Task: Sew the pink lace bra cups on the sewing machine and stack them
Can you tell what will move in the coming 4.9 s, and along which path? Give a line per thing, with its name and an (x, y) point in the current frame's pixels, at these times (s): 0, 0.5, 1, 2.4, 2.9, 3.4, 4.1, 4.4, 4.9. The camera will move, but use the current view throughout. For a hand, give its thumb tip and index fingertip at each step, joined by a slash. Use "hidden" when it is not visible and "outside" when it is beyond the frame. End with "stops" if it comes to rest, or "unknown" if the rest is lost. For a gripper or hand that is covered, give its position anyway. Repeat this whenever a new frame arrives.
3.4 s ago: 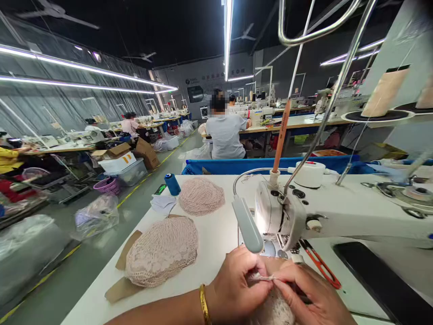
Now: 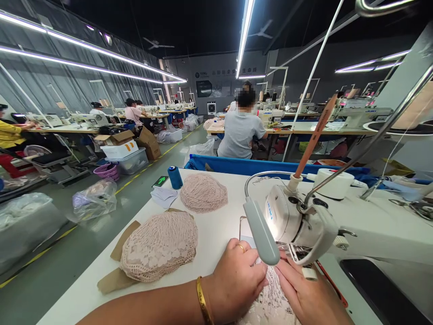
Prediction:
pink lace bra cup: (269, 300) (270, 296) (272, 264) (271, 274) (271, 269) (274, 271) (272, 273) (270, 270) (269, 267)
left hand: (266, 278)/(258, 275) (252, 308)/(250, 299) (255, 273)/(259, 274) (264, 288)/(261, 289) (264, 270)/(269, 275) (274, 286)/(269, 283) (267, 297)/(262, 292) (262, 283)/(255, 285) (259, 274)/(253, 280)
right hand: (281, 270)/(268, 255) (275, 319)/(275, 306) (287, 266)/(278, 257) (280, 286)/(273, 288) (285, 279)/(269, 262) (284, 280)/(271, 271) (282, 293)/(274, 292) (286, 291)/(268, 278) (287, 287)/(271, 278)

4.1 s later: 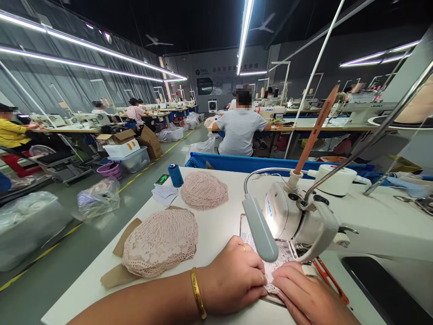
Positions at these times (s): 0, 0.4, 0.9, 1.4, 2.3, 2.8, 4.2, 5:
pink lace bra cup: (272, 269) (269, 267) (269, 264) (264, 251) (261, 284) (277, 285) (273, 284) (269, 269)
left hand: (267, 293)/(261, 287) (262, 279)/(255, 281) (259, 270)/(252, 276) unknown
right hand: (282, 289)/(273, 288) (285, 287)/(268, 274) (287, 283)/(271, 274) (281, 273)/(270, 255) (291, 280)/(276, 279) unknown

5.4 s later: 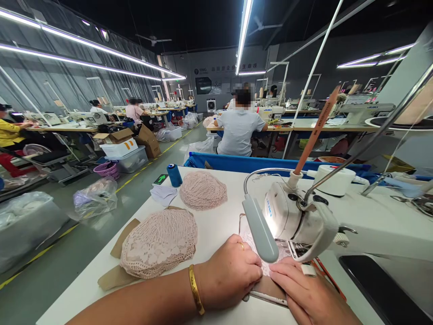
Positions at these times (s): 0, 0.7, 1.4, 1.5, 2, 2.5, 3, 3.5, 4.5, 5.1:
pink lace bra cup: (267, 264) (259, 248) (237, 280) (236, 284) (238, 286) (244, 287) (252, 288) (257, 291) stops
left hand: (257, 275)/(251, 281) (257, 259)/(256, 250) (241, 257)/(237, 257) (239, 259)/(236, 258) (244, 262)/(246, 256) (260, 268)/(265, 259) (269, 277)/(266, 276) (268, 275)/(273, 283) (274, 280)/(261, 271) (274, 280)/(265, 279)
right hand: (292, 289)/(271, 277) (285, 270)/(269, 254) (255, 285)/(244, 276) (259, 285)/(252, 291) (262, 285)/(261, 293) (271, 274)/(266, 274) (273, 276)/(270, 271) (275, 272)/(271, 272) (281, 274)/(277, 285) (278, 274)/(277, 286)

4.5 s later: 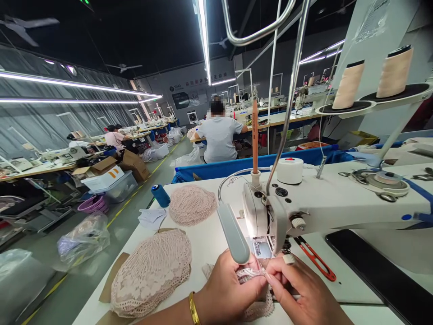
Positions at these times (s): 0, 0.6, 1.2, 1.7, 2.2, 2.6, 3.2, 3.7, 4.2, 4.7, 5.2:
pink lace bra cup: (253, 296) (253, 298) (256, 291) (258, 288) (258, 287) (257, 283) (244, 269) (249, 267) (249, 264) (242, 257) (238, 252)
left hand: (267, 281)/(255, 275) (267, 281)/(259, 283) (250, 263)/(255, 268) (254, 272)/(252, 281) (255, 271)/(253, 274) (254, 268)/(253, 270) (256, 286)/(257, 287) (256, 275)/(262, 266) (261, 270)/(257, 274) (253, 295)/(251, 303) (253, 284)/(251, 286)
right hand: (273, 273)/(272, 285) (272, 274)/(274, 287) (268, 264)/(265, 261) (274, 271)/(260, 258) (275, 269)/(263, 255) (274, 267)/(263, 251) (272, 280)/(268, 282) (263, 262)/(262, 266) (265, 266)/(266, 276) (278, 282)/(274, 292) (280, 277)/(263, 272)

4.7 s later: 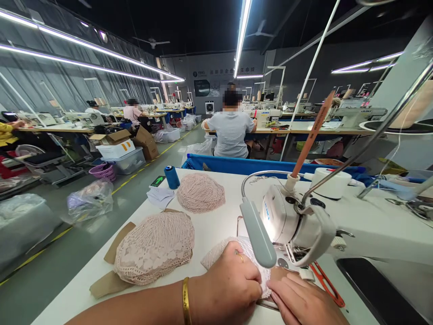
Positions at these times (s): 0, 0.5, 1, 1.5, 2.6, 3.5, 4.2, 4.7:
pink lace bra cup: (245, 255) (241, 248) (240, 245) (235, 234) (270, 287) (273, 281) (269, 273) (269, 270)
left hand: (251, 293)/(248, 301) (253, 283)/(251, 284) (254, 283)/(249, 291) (254, 269)/(249, 270) (244, 270)/(245, 269) (257, 289)/(253, 292) (256, 278)/(253, 279) (255, 282)/(249, 285)
right hand: (280, 288)/(273, 297) (283, 284)/(265, 274) (284, 287)/(268, 279) (277, 277)/(263, 262) (296, 278)/(278, 274) (292, 292)/(272, 285) (280, 292)/(269, 280) (283, 288)/(270, 285)

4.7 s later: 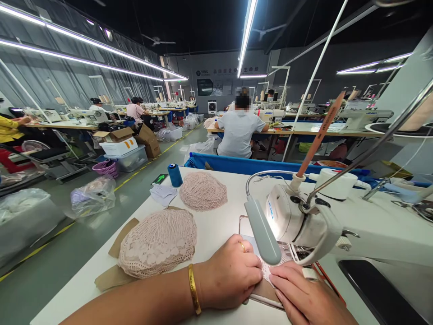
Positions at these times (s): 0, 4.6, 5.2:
pink lace bra cup: hidden outside (255, 320)
left hand: (256, 279)/(251, 282) (235, 304)/(238, 298) (250, 282)/(253, 276)
right hand: (284, 286)/(271, 283) (287, 281)/(274, 266) (272, 290)/(258, 281)

